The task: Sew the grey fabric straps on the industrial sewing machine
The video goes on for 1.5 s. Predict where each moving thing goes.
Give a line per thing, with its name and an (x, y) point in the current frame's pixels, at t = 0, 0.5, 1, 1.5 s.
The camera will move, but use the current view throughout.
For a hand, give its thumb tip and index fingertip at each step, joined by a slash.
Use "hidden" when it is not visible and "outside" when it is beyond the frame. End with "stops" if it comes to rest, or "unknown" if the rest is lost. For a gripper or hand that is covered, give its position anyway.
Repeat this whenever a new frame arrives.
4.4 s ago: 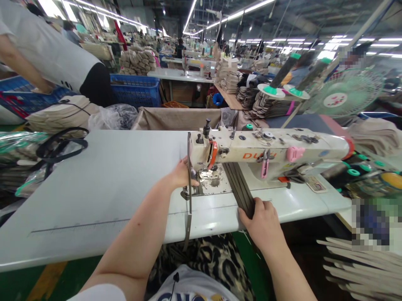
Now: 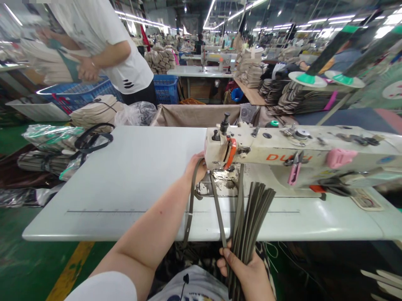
grey fabric strap: (218, 209) (218, 209) (218, 212) (215, 197)
right hand: (223, 245)/(228, 246) (221, 241)/(227, 244) (227, 242)/(228, 245) (235, 255)/(231, 251)

